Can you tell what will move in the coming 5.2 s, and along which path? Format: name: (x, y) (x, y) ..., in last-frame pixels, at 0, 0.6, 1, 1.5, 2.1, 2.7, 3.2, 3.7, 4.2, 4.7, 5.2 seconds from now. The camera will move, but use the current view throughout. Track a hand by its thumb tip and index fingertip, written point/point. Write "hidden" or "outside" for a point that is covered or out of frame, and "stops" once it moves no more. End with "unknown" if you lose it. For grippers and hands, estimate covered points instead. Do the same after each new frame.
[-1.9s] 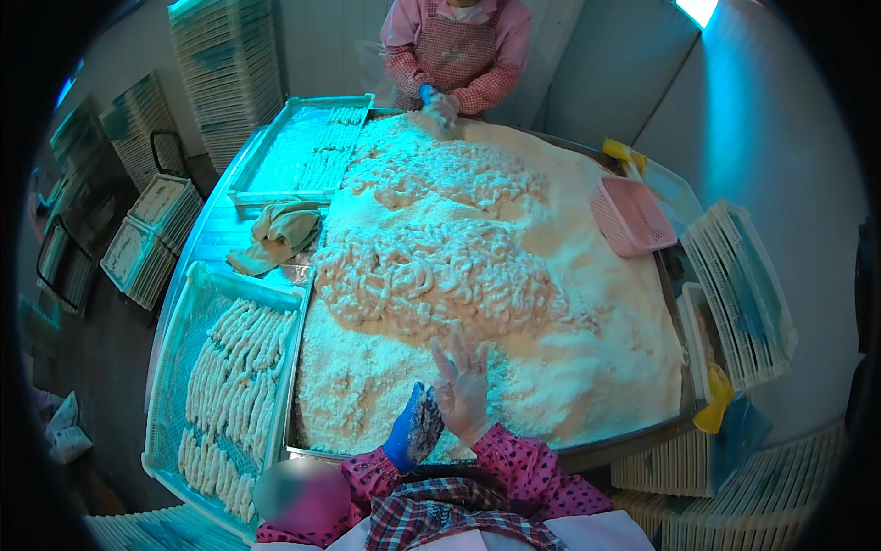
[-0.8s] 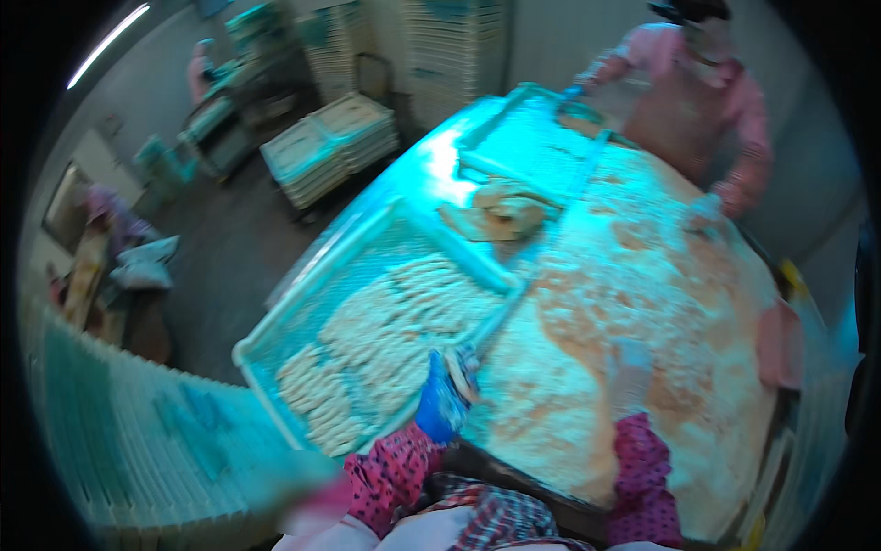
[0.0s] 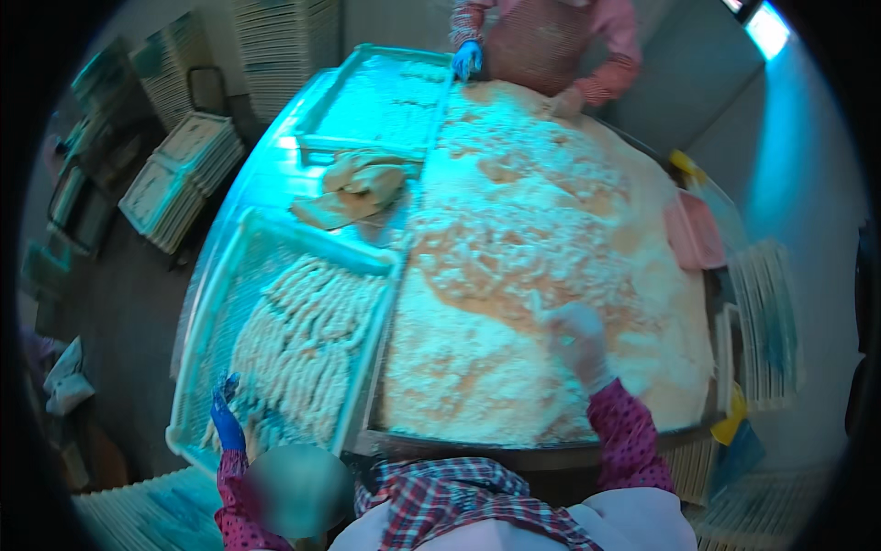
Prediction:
breaded meat strip: (542, 311) (611, 376) (581, 377) (536, 377) (483, 389) (207, 414) (221, 425) stops
breaded meat strip: hidden hidden hidden hidden hidden (539, 296) (545, 381) (544, 366) (503, 365) (515, 378) (435, 378)
left hand: (216, 391)/(224, 376) (541, 396)/(555, 372) (500, 390)/(515, 366) (505, 378)/(516, 365) (448, 365)/(465, 348) (190, 398)/(204, 391) (206, 410)/(208, 397) (526, 379)/(539, 358) (508, 350)/(507, 333) (505, 354)/(522, 343) (513, 409)/(507, 373)
right hand: (551, 333)/(550, 326) (590, 378)/(609, 352) (552, 385)/(563, 353) (572, 374)/(579, 349) (504, 354)/(504, 321) (542, 306)/(541, 296) (556, 374)/(555, 365) (588, 372)/(596, 355) (568, 380)/(565, 367) (543, 397)/(543, 386) (527, 384)/(526, 345)

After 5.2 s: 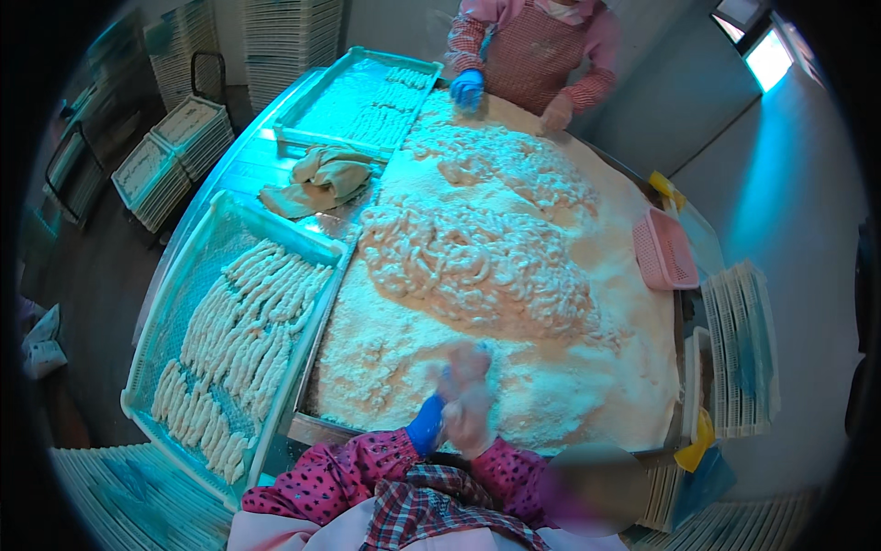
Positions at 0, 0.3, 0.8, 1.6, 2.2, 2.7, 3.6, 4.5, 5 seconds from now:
breaded meat strip: (370, 370) (317, 361) (411, 361) (412, 362) (441, 353) (476, 377) (490, 372) (238, 345) (166, 386)
left hand: (438, 406)/(437, 369) (292, 337)/(310, 320) (397, 355)/(414, 351) (404, 357)/(415, 342) (422, 345)/(441, 325) (475, 405)/(479, 353) (497, 404)/(498, 350) (228, 325)/(239, 316) (141, 373)/(152, 370)
right hand: (453, 380)/(456, 340) (368, 367)/(367, 342) (539, 366)/(538, 357) (463, 375)/(467, 361) (431, 406)/(435, 371) (465, 443)/(482, 364) (479, 431)/(514, 372) (437, 298)/(452, 275) (452, 278)/(460, 269)

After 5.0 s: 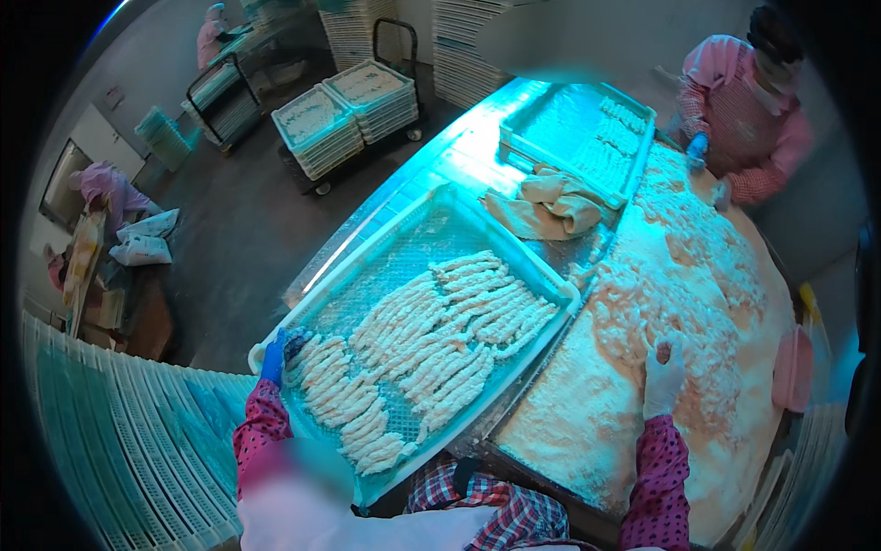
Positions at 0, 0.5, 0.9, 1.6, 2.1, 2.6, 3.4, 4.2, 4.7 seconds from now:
breaded meat strip: (651, 344) (652, 457) (651, 443) (652, 431) (668, 451) (651, 444) hidden (606, 438) (593, 439)
left hand: (277, 333)/(290, 332) (495, 396)/(504, 367) (610, 433)/(628, 419) (615, 419)/(620, 397) (615, 429)/(637, 429) (618, 437)/(625, 423) (641, 453)/(645, 430) (577, 397)/(596, 403) (554, 388)/(581, 374)
right hand: (649, 350)/(659, 344) (619, 461)/(631, 443) (652, 443)/(661, 429) (662, 444)/(670, 430) (638, 452)/(653, 439) (652, 436)/(658, 426) (642, 462)/(653, 428) (656, 450)/(663, 439) (609, 429)/(612, 414)

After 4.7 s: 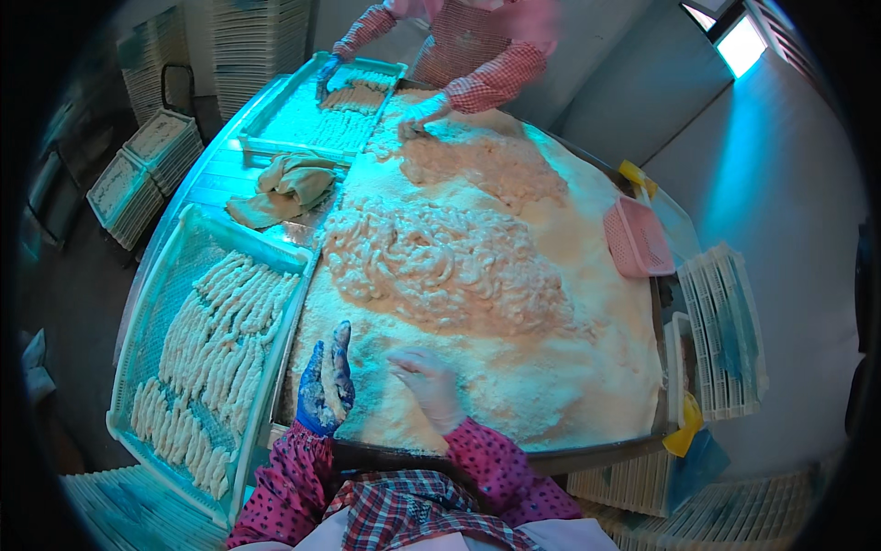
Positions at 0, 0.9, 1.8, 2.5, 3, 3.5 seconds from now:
breaded meat strip: (330, 383) (356, 363) hidden (239, 371) (143, 394) (128, 393)
left hand: (315, 349)/(336, 328) (383, 390)/(390, 326) (431, 390)/(431, 350) (236, 350)/(251, 336) (134, 392)/(138, 386) (286, 406)/(269, 352)
right hand: (401, 373)/(395, 357) (383, 435)/(391, 356) (419, 430)/(443, 359) (410, 309)/(416, 286) (439, 288)/(443, 280) (440, 405)/(459, 347)

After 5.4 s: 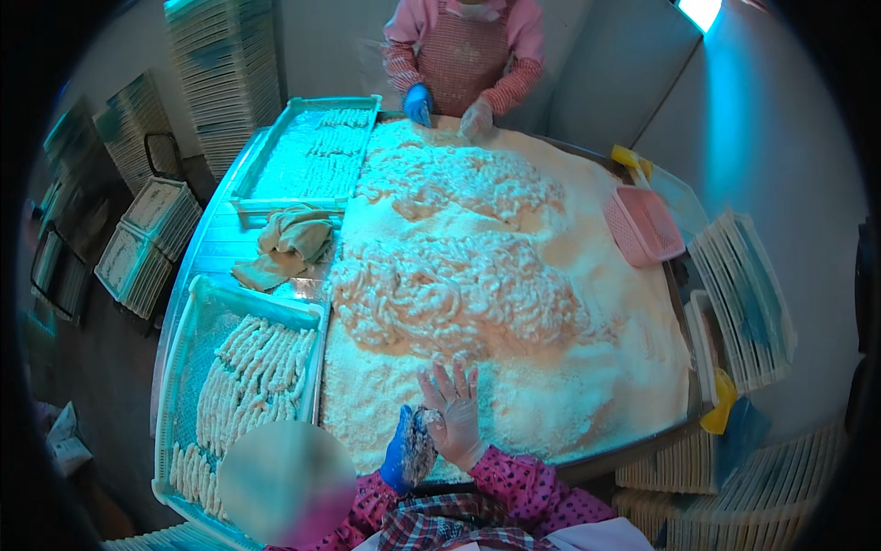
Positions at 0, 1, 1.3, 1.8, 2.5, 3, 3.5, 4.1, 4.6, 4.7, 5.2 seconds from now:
breaded meat strip: (420, 438) (243, 336) (245, 330) (231, 332) (231, 332) (231, 332) (231, 332) (231, 332) hidden hidden hidden
breaded meat strip: hidden (469, 302) (475, 304) (483, 397) (446, 396) (453, 426) (190, 383) (190, 407) hidden hidden hidden
breaded meat strip: hidden hidden hidden hidden hidden hidden hidden (471, 302) (483, 406) (457, 401) (414, 405)
left hand: (402, 427)/(398, 385) (235, 332)/(235, 319) (240, 339)/(245, 315) (399, 435)/(413, 390) (446, 399)/(452, 376) (445, 392)/(463, 390) (182, 376)/(194, 363) (185, 389)/(196, 389) (325, 422)/(316, 394) (419, 430)/(414, 402) (402, 414)/(415, 397)
right hand: (412, 428)/(403, 385) (467, 303)/(471, 290) (479, 316)/(487, 305) (515, 422)/(541, 372) (528, 400)/(533, 381) (457, 388)/(467, 346) (455, 304)/(459, 293) (478, 303)/(483, 295) (482, 412)/(481, 394) (476, 402)/(474, 383) (507, 318)/(511, 314)

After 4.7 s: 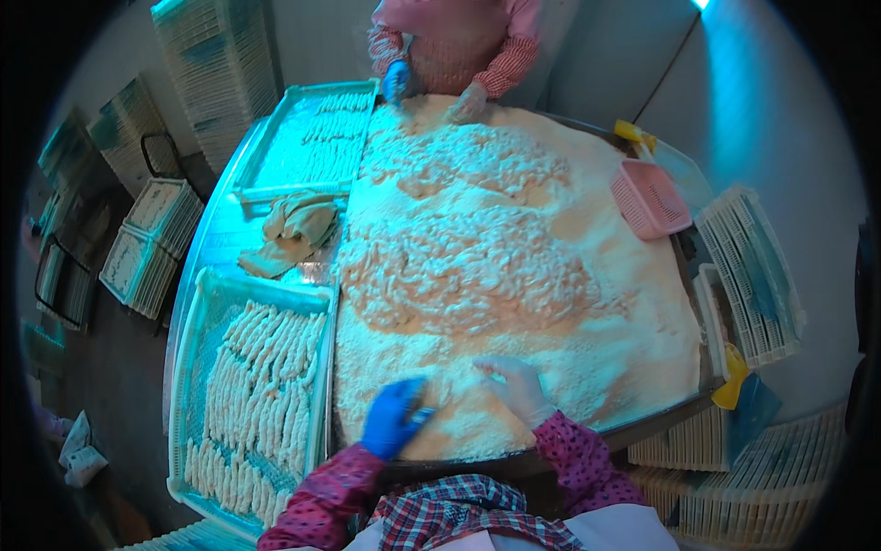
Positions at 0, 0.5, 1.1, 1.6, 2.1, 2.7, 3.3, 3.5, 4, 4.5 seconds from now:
breaded meat strip: (468, 379) (425, 384) (418, 367) (428, 381) (422, 377) (414, 372) (240, 299) (236, 316) stops
breaded meat strip: hidden hidden hidden hidden hidden hidden (514, 291) (524, 300) (489, 372) (461, 364)
left hand: (430, 410)/(425, 382) (412, 395)/(425, 377) (402, 379)/(420, 366) (426, 370)/(434, 366) (445, 416)/(452, 364) (384, 358)/(406, 336) (230, 295)/(251, 296) (227, 317)/(235, 304) (471, 395)/(474, 360) (468, 374)/(468, 348)
right hand: (487, 378)/(484, 360) (515, 291)/(519, 288) (492, 394)/(495, 376) (486, 381)/(487, 364) (425, 434)/(409, 392) (427, 360)/(441, 319) (522, 287)/(525, 278) (524, 291)/(526, 284) (507, 371)/(511, 353) (509, 296)/(518, 289)

